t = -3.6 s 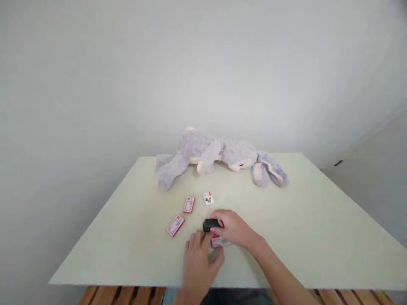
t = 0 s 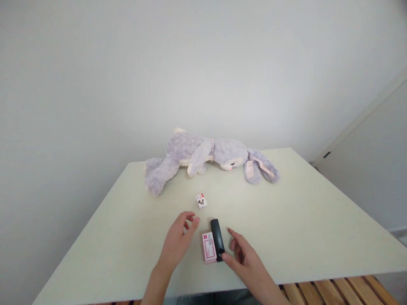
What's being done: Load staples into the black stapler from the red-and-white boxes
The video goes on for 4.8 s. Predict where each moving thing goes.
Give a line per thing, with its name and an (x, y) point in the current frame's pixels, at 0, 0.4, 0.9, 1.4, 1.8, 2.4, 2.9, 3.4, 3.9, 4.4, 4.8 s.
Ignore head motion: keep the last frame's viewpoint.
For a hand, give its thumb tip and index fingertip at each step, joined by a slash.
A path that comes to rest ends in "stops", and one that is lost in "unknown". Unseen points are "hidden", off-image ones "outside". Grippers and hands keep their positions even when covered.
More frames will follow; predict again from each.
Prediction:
black stapler: (218, 239) (218, 240) (220, 241) (221, 241) (227, 237) (282, 219) stops
white staple box with a red border: (209, 247) (209, 247) (209, 247) (209, 247) (218, 245) (276, 226) stops
small white box with a black picture: (201, 201) (198, 206) (204, 227) (207, 225) (213, 224) (265, 208) stops
left hand: (198, 220)/(196, 213) (201, 204)/(199, 202) (202, 232)/(204, 225) (202, 230)/(206, 226) (210, 242)/(217, 232) (262, 222)/(266, 215) (210, 242)/(208, 224) stops
right hand: (225, 253)/(228, 230) (217, 261)/(219, 224) (220, 264)/(216, 226) (220, 264)/(219, 227) (226, 258)/(220, 229) (286, 239)/(279, 214) (225, 251)/(221, 229) (216, 245)/(213, 225) stops

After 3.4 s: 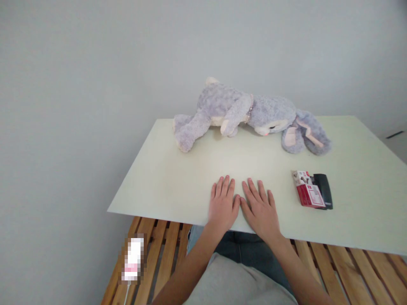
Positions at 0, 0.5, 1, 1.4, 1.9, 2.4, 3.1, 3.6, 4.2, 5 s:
black stapler: (324, 191) (324, 191) (324, 191) (324, 191) (324, 191) (324, 191) (324, 191) (324, 191) (324, 191) (271, 190)
white staple box with a red border: (314, 196) (314, 196) (314, 196) (314, 196) (314, 196) (314, 196) (314, 196) (314, 196) (314, 196) (264, 193)
small white box with a black picture: (302, 178) (302, 178) (302, 178) (302, 178) (302, 178) (302, 178) (302, 178) (302, 178) (302, 178) (270, 174)

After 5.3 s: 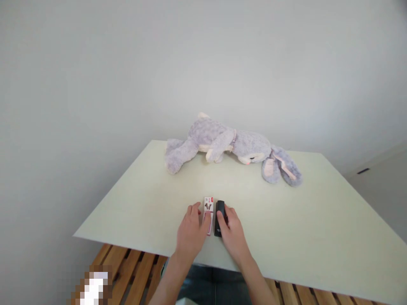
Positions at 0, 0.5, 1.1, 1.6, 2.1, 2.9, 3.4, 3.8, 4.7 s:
black stapler: (220, 218) (236, 222) (235, 221) (236, 221) (227, 216) (235, 216) stops
red-and-white staple box with a gray picture: hidden (203, 221) (204, 220) (218, 236) (218, 235) (221, 233) (222, 233) (219, 232) (207, 233)
white staple box with a red border: (208, 223) (190, 199) (178, 215) stops
small white box with a black picture: (209, 204) (210, 194) stops
left hand: (207, 212)/(204, 204) (192, 199)/(189, 191) (198, 221)/(202, 213) (214, 244)/(221, 229) (212, 244)/(221, 221) (212, 241)/(215, 230) stops
right hand: (221, 212)/(218, 206) (238, 218)/(236, 210) (234, 224)/(237, 211) (237, 226)/(234, 213) (244, 211)/(240, 207) (227, 232)/(227, 240) (235, 227)/(234, 218) (226, 232)/(222, 228) (216, 231)/(216, 233)

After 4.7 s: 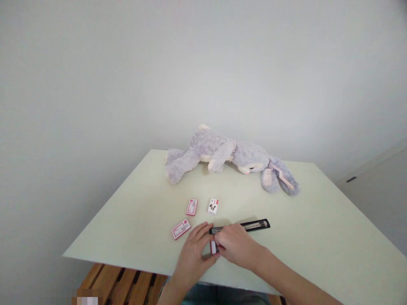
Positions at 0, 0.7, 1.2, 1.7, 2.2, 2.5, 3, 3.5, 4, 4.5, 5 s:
red-and-white staple box with a gray picture: (214, 247) (230, 247) stops
left hand: (217, 254)/(219, 242) (217, 247)/(218, 243) (214, 238)/(217, 227) (216, 238)/(218, 229) (219, 232)/(220, 233) (218, 233)/(220, 231) (217, 234)/(221, 229) (217, 235)/(220, 228) (217, 236)/(221, 229) (218, 235)/(222, 227) (217, 237)/(223, 230)
right hand: (221, 245)/(221, 247) (239, 254)/(234, 246) (224, 245)/(221, 247) (222, 232)/(218, 235) (228, 231)/(226, 236) (227, 229)/(226, 234) stops

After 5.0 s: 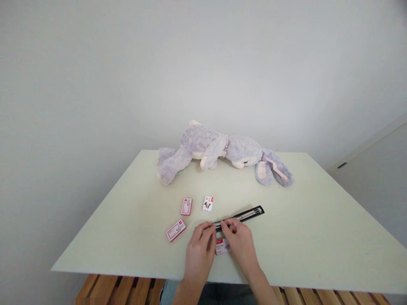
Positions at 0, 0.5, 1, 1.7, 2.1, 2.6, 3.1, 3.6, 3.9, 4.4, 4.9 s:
black stapler: (238, 218) (237, 218) (237, 219) (238, 218) (237, 218) (236, 219) (237, 218) (236, 219) (241, 225) (240, 224) (230, 220)
left hand: (213, 235)/(218, 227) (211, 236)/(218, 226) (213, 235)/(218, 227) (215, 231)/(219, 225) (215, 232)/(220, 227) (214, 230)/(218, 223) (214, 228)/(217, 221) (211, 232)/(214, 222) (213, 232)/(216, 222) (216, 232)/(219, 223) (210, 242)/(226, 230)
right hand: (223, 222)/(222, 228) (223, 222)/(222, 228) (220, 223)/(220, 227) (231, 220)/(229, 225) (224, 222)/(224, 226) (222, 223)/(221, 220) (221, 223)/(217, 223) (225, 228)/(222, 228) (254, 228)/(251, 231) (252, 225)/(248, 218) (231, 222)/(232, 221)

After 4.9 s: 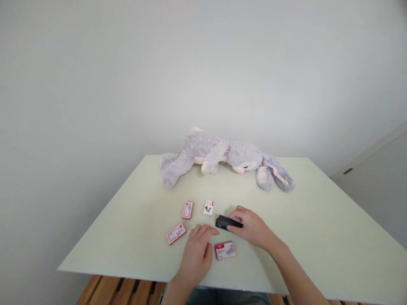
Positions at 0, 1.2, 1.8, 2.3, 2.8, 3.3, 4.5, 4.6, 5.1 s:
black stapler: (230, 224) (230, 236) (231, 239) (231, 240) (231, 240) (231, 240) (298, 225) stops
white staple box with a red border: (188, 210) (188, 210) (188, 210) (189, 220) (222, 245) (221, 245) (290, 231) stops
white staple box with a red border: (176, 234) (182, 253) (221, 244) (220, 243) hidden hidden hidden hidden hidden
small white box with a black picture: (209, 208) (209, 208) (209, 208) (209, 208) (209, 208) (210, 206) (279, 212) stops
left hand: (210, 245)/(225, 234) (182, 268)/(188, 235) (223, 256)/(232, 234) (186, 228)/(190, 209) (221, 259)/(231, 229) (208, 205)/(208, 199) (283, 231)/(286, 226) (282, 228)/(281, 221) (210, 236)/(211, 217)
right hand: (230, 227)/(232, 225) (230, 233)/(229, 223) (231, 237)/(229, 227) (231, 236)/(229, 227) (231, 237)/(228, 227) (229, 265)/(237, 228) (295, 241)/(292, 223) (300, 243)/(295, 221) (231, 244)/(229, 222)

